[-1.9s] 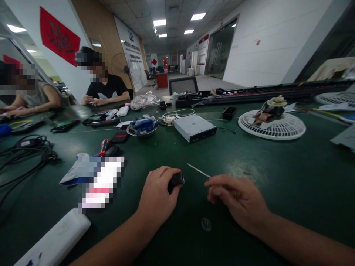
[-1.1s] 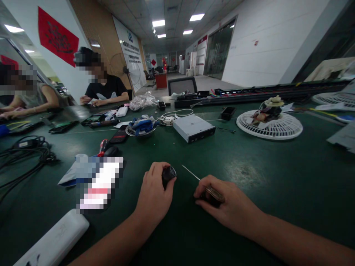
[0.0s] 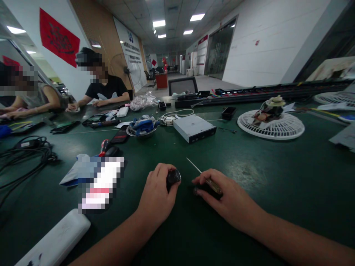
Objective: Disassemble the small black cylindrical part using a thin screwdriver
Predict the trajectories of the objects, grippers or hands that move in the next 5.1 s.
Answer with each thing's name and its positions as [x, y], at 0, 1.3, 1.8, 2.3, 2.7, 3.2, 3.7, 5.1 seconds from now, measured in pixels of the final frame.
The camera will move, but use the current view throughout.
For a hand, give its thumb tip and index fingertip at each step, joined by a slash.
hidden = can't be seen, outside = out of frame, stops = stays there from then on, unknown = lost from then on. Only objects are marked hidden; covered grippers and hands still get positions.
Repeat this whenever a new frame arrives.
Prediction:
small black cylindrical part: [173, 177] [194, 201] [191, 196] [177, 180] [179, 183] [182, 187] [179, 186] [187, 193]
thin screwdriver: [206, 177] [212, 179] [211, 175] [215, 184] [216, 185] [218, 186] [213, 187] [211, 167]
left hand: [174, 181]/[176, 172] [196, 209]/[203, 194] [195, 203]/[200, 188] [181, 184]/[182, 174] [183, 188]/[185, 178] [185, 191]/[188, 182] [180, 187]/[186, 180] [190, 197]/[195, 186]
right hand: [202, 193]/[199, 187] [202, 198]/[206, 193] [203, 192]/[201, 184] [216, 182]/[203, 180] [217, 180]/[208, 187] [218, 179]/[207, 187] [213, 183]/[202, 189] [200, 192]/[210, 189]

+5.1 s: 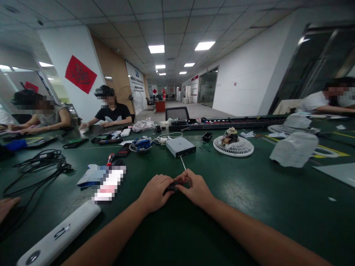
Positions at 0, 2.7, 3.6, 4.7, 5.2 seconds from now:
small black cylindrical part: [170, 188] [161, 171] [169, 161] [169, 186] [168, 186]
thin screwdriver: [185, 170] [188, 169] [206, 163] [186, 170] [185, 169]
left hand: [173, 192]/[176, 185] [175, 226]/[185, 210] [172, 162]/[169, 157] [175, 189]/[174, 184] [174, 188]/[173, 184]
right hand: [178, 186]/[183, 183] [180, 184]/[182, 181] [198, 166]/[199, 164] [174, 182]/[183, 174] [175, 182]/[180, 177]

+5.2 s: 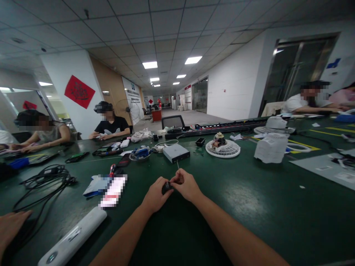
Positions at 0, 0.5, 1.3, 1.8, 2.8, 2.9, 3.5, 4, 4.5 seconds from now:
small black cylindrical part: [165, 188] [167, 191] [161, 181] [163, 184] [163, 185] [162, 184] [157, 181] [163, 184] [164, 187]
thin screwdriver: [179, 172] [180, 173] [177, 178] [179, 180] [179, 181] [178, 181] [171, 181] [178, 174] [172, 180]
left hand: [171, 190]/[170, 187] [174, 194]/[173, 188] [163, 183]/[163, 178] [165, 187]/[167, 180] [165, 189]/[166, 181] [164, 188]/[166, 180] [160, 183]/[159, 177] [166, 188]/[165, 181] [169, 191]/[169, 182]
right hand: [171, 184]/[176, 179] [171, 188]/[176, 179] [173, 176]/[173, 178] [175, 180]/[174, 181] [174, 180]/[175, 183] [175, 182]/[175, 183] [169, 183]/[169, 182] [173, 180]/[174, 181] [171, 183]/[171, 183]

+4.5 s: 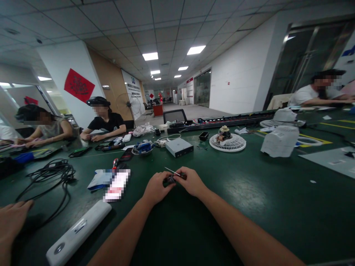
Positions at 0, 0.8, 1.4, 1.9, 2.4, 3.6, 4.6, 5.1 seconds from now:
thin screwdriver: [176, 174] [182, 172] [181, 175] [182, 175] [182, 178] [182, 169] stops
left hand: [173, 185]/[173, 176] [167, 179]/[166, 172] [168, 182]/[170, 173] [170, 183]/[171, 174] [170, 183]/[170, 173] [166, 179]/[165, 172] [173, 184]/[173, 175] [175, 187]/[174, 177]
right hand: [175, 177]/[174, 177] [182, 172]/[180, 173] [182, 176]/[180, 177] [182, 176]/[181, 177] [182, 178]/[181, 180] [180, 179]/[184, 179] [177, 179]/[187, 176] [178, 180]/[188, 177]

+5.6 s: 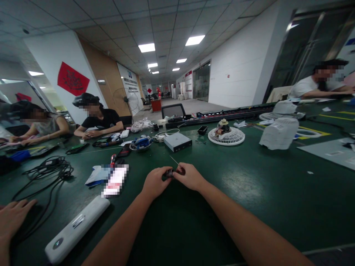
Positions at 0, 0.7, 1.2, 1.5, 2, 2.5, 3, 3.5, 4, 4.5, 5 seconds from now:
thin screwdriver: [179, 165] [179, 171] [179, 170] [179, 169] [178, 169] [178, 168] [179, 166] [179, 165] [178, 165] [178, 173] [179, 173]
right hand: [175, 172]/[180, 174] [180, 169]/[175, 171] [180, 169]/[176, 171] [181, 169]/[179, 170] [177, 170]/[172, 165] [177, 178]/[173, 171] [174, 174]/[171, 170] [173, 177]/[173, 173] [179, 167]/[176, 165] [179, 173]/[175, 173] [179, 173]/[176, 174]

